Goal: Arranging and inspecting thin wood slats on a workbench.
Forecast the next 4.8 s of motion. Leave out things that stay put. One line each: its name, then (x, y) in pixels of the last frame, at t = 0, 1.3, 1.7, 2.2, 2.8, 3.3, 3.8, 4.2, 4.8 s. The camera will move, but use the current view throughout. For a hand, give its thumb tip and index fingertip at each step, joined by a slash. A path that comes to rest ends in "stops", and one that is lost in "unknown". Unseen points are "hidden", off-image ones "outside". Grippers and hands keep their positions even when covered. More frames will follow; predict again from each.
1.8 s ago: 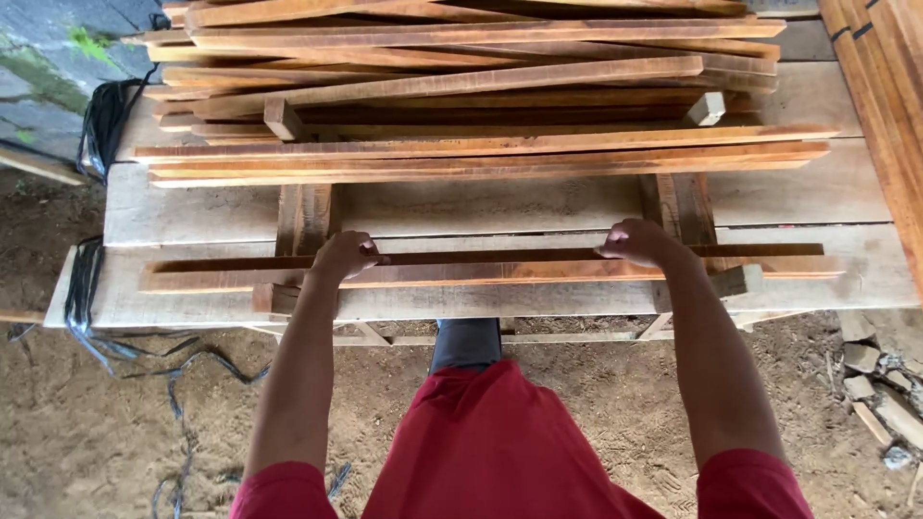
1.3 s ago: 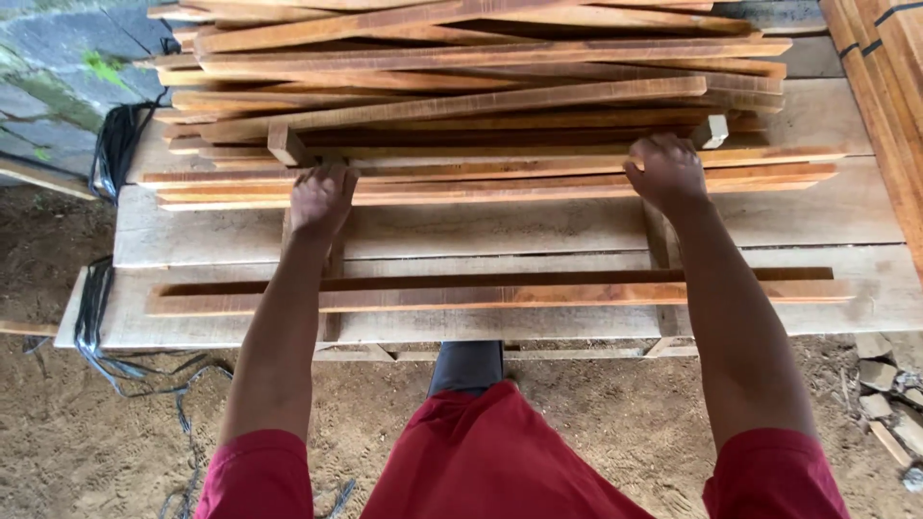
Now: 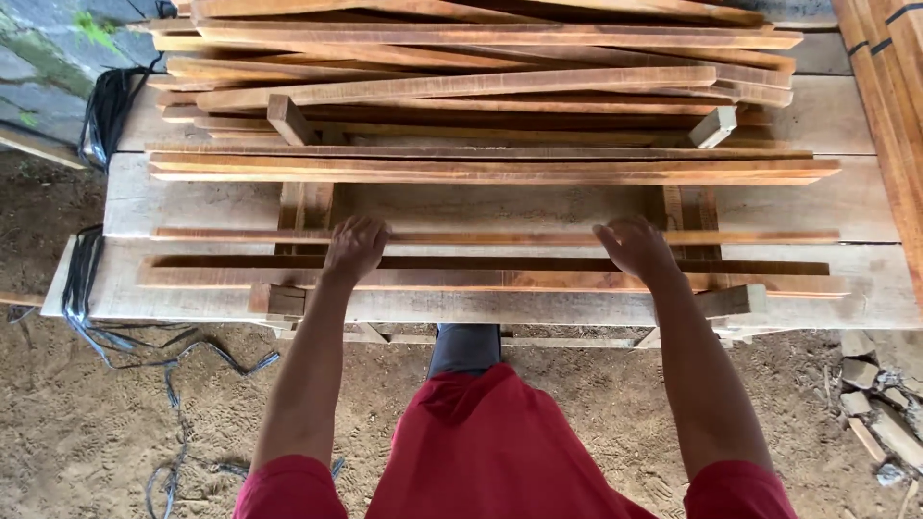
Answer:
long orange wood slat with a dark knot: (496, 238) (499, 263) stops
long orange wood slat: (495, 167) (495, 167) (495, 167) (496, 169) (495, 205) (499, 229) (502, 253) (502, 252) (498, 246)
left hand: (389, 231)/(383, 232) (389, 232)/(377, 238) (389, 223)/(384, 229) (371, 169)/(369, 155) (379, 209)/(374, 192) (380, 227)/(373, 215) (458, 255)/(447, 239) (392, 253)/(379, 236) (369, 217)/(357, 219)
right hand: (596, 235)/(607, 236) (592, 230)/(608, 250) (601, 226)/(608, 221) (610, 183)/(612, 161) (605, 212)/(613, 200) (609, 233)/(616, 227) (540, 261)/(552, 250) (604, 259)/(619, 241) (626, 206)/(641, 199)

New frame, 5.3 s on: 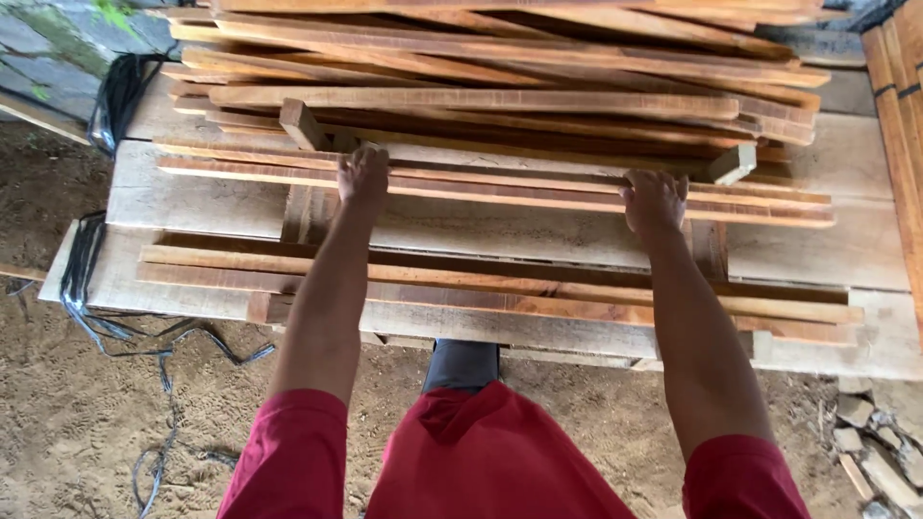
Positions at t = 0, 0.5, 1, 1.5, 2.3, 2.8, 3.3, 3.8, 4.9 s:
long golden-brown wood slat: (493, 193) (485, 234) (482, 269) (485, 274) (483, 282) stops
long tan wood slat: (489, 174) (489, 174) (489, 174) (489, 174) (489, 174) (489, 174) (489, 174) (489, 174) (481, 217)
left hand: (387, 173)/(381, 161) (384, 235)/(374, 219) (384, 254)/(372, 263) (374, 251)/(369, 257) (377, 254)/(374, 266) (386, 255)/(375, 268) (396, 248)/(385, 263) (432, 238)/(414, 251) (397, 227)/(392, 198)
right hand: (624, 194)/(626, 177) (609, 254)/(617, 233) (600, 274)/(612, 275) (612, 272)/(623, 274) (607, 265)/(616, 275) (598, 266)/(608, 280) (587, 267)/(604, 286) (572, 251)/(584, 267) (587, 242)/(598, 214)

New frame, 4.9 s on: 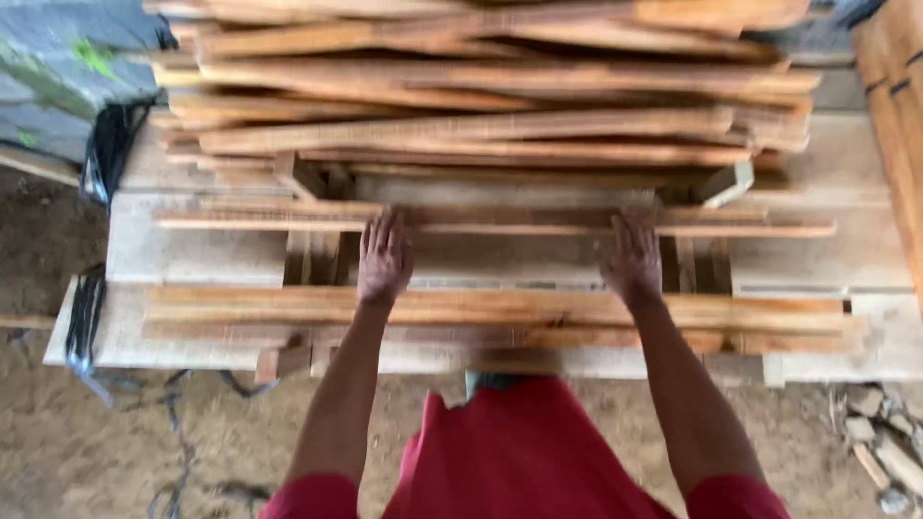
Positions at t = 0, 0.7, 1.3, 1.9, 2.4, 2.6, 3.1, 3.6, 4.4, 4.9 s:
long tan wood slat: (495, 225) (501, 259) (500, 276) stops
shorter brown wood slat: (485, 211) (485, 211) (486, 206) (493, 255) (494, 260) (495, 269) stops
left hand: (407, 234)/(400, 205) (413, 231)/(400, 246) (404, 214)/(386, 224) (407, 244)/(399, 257) (400, 248)/(391, 253) (400, 249)/(394, 255) (490, 267)/(484, 263) (378, 260)/(373, 268) (444, 266)/(436, 266) (485, 271)/(458, 279)
right hand: (601, 240)/(612, 212) (601, 235)/(617, 253) (606, 212)/(619, 215) (602, 251)/(615, 256) (622, 247)/(627, 253) (627, 247)/(630, 263) (520, 273)/(525, 270) (619, 265)/(625, 268) (536, 264)/(553, 271) (521, 262)/(560, 291)

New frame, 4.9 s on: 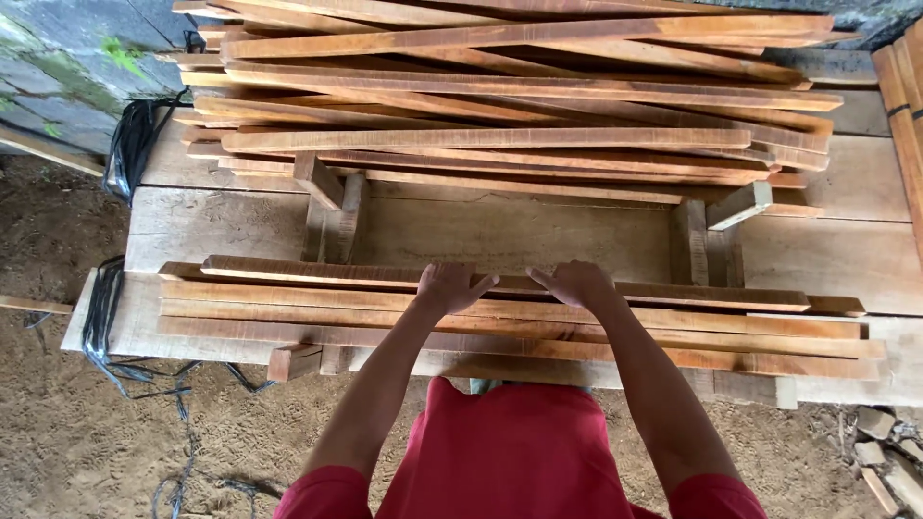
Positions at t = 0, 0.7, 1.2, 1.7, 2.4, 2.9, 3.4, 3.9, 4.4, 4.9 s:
long golden-brown wood slat: (506, 310) (506, 310) (506, 310) (506, 310) (506, 310) (506, 310) (524, 304) (522, 294) (522, 295) (520, 288)
long tan wood slat: (508, 294) (513, 274) (520, 270) (512, 244) (514, 218) (522, 202) (523, 219) stops
shorter brown wood slat: (502, 283) (504, 260) (512, 258) hidden hidden hidden (501, 219) stops
left hand: (494, 281)/(467, 288) (500, 284)/(470, 278) (456, 277)/(465, 249) (433, 242)/(430, 227) (401, 232)/(405, 204) (412, 210)/(406, 173) (472, 288)/(450, 293) (473, 297)/(453, 290) (483, 296)/(447, 298) (486, 294)/(455, 294)
right hand: (530, 273)/(569, 303) (532, 284)/(540, 258) (539, 277)/(543, 256) (547, 248)/(555, 241) (593, 236)/(599, 209) (594, 219)/(605, 179) (553, 288)/(579, 302) (547, 281)/(587, 298) (543, 314)/(559, 279) (551, 297)/(555, 274)

